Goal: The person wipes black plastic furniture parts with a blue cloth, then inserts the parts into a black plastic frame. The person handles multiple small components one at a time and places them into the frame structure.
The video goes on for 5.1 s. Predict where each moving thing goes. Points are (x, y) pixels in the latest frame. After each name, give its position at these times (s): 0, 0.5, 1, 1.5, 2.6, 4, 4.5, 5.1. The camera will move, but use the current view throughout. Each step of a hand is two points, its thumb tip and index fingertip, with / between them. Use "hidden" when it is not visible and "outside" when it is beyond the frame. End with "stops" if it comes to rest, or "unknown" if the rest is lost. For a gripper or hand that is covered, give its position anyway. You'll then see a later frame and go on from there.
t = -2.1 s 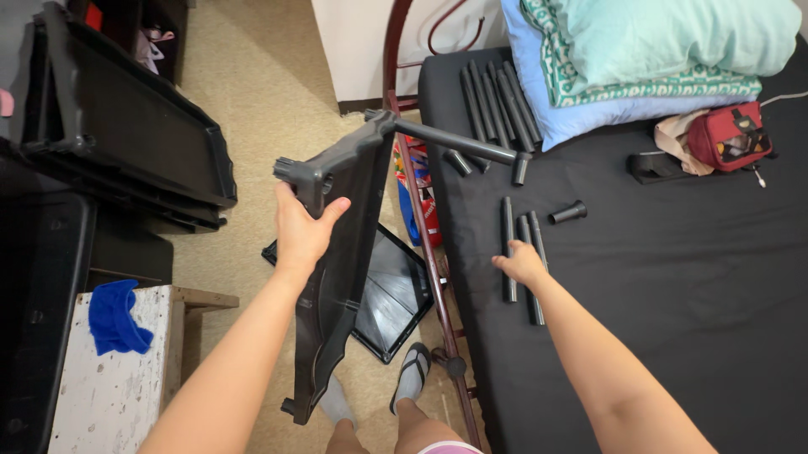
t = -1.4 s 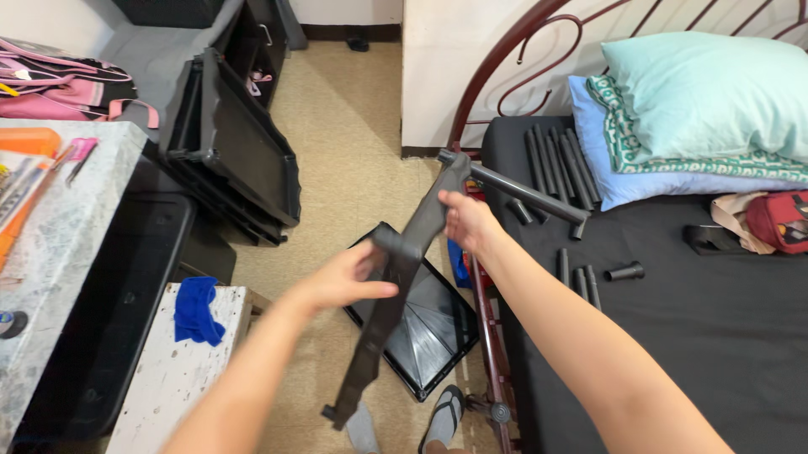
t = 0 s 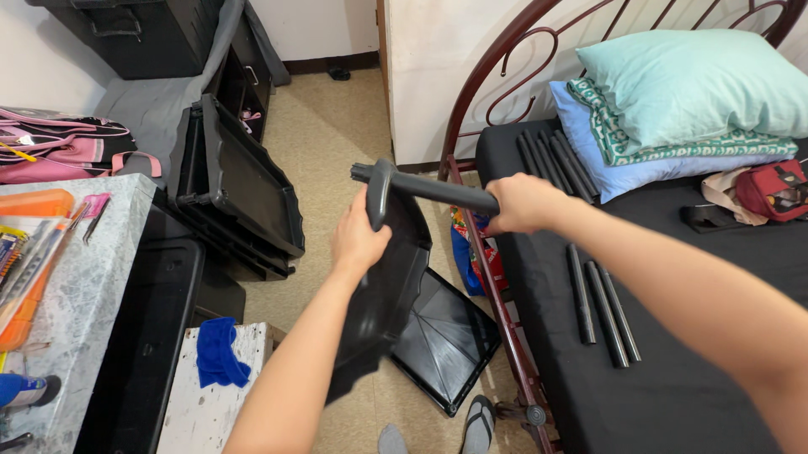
black plastic shelf panel: (381, 277) (371, 285) (375, 287) (381, 283) (401, 291) (420, 288) (432, 290) (373, 306)
black plastic tube: (461, 195) (456, 189) (461, 187) (470, 194) (496, 209) (606, 261) (626, 280) (626, 280)
left hand: (385, 229)/(363, 182) (383, 223)/(350, 180) (388, 222)/(358, 182) (396, 222)/(373, 179) (423, 230)/(401, 186) (426, 230)/(401, 194) (441, 235)/(402, 218) (335, 283)/(339, 287)
right hand: (496, 232)/(503, 212) (493, 225)/(506, 185) (496, 230)/(500, 176) (502, 238)/(510, 183) (516, 249)/(531, 201) (611, 301)/(629, 282) (482, 241)/(472, 245) (358, 296)/(362, 283)

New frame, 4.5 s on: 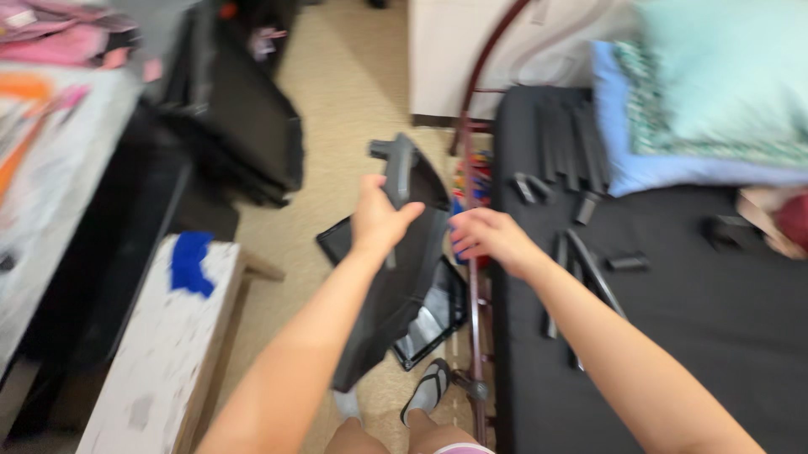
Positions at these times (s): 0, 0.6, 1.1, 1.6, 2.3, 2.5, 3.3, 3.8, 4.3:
black plastic shelf panel: (398, 265) (327, 272) (307, 289) (288, 291) (245, 302) (186, 321) (10, 389) outside outside
blue cloth: (192, 264) (192, 264) (192, 264) (192, 264) (192, 265) (127, 275) outside outside outside
left hand: (419, 208)/(380, 181) (300, 238)/(308, 243) (258, 300)/(252, 286) (277, 294)/(265, 288) (208, 262)/(228, 252) (163, 290)/(187, 264) outside outside outside
right hand: (463, 223)/(454, 225) (312, 259)/(321, 245) (304, 268)/(316, 263) (296, 269)/(302, 267) (233, 281)/(272, 223) (199, 270)/(215, 238) outside/(25, 215) outside outside

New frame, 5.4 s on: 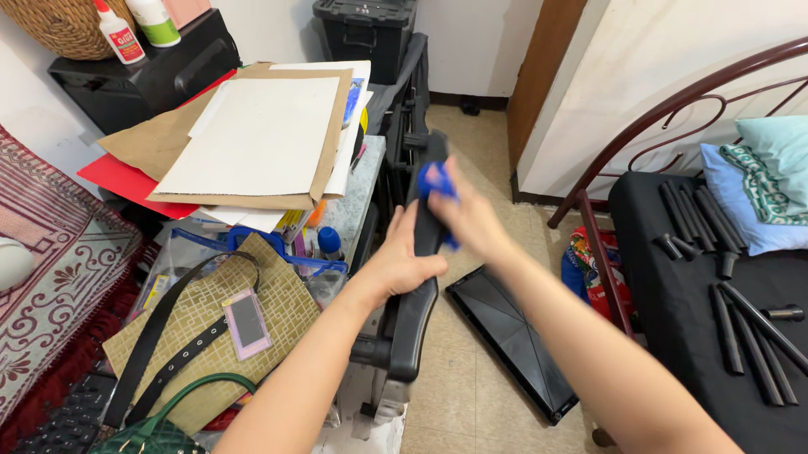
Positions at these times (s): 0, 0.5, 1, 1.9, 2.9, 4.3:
black plastic shelf panel: (417, 277) (429, 270) (411, 263) (406, 276) (437, 265) (406, 228)
blue cloth: (437, 189) (455, 159) (432, 223) (442, 187) (449, 255) (439, 229)
left hand: (443, 267)/(414, 202) (460, 268)/(433, 200) (447, 245)/(407, 188) (441, 274)/(406, 215) (439, 319)/(403, 212) (397, 207)/(382, 192)
right hand: (437, 203)/(454, 163) (441, 146)/(464, 119) (420, 203)/(430, 167) (426, 177)/(441, 145) (454, 254)/(448, 228) (445, 229)/(446, 219)

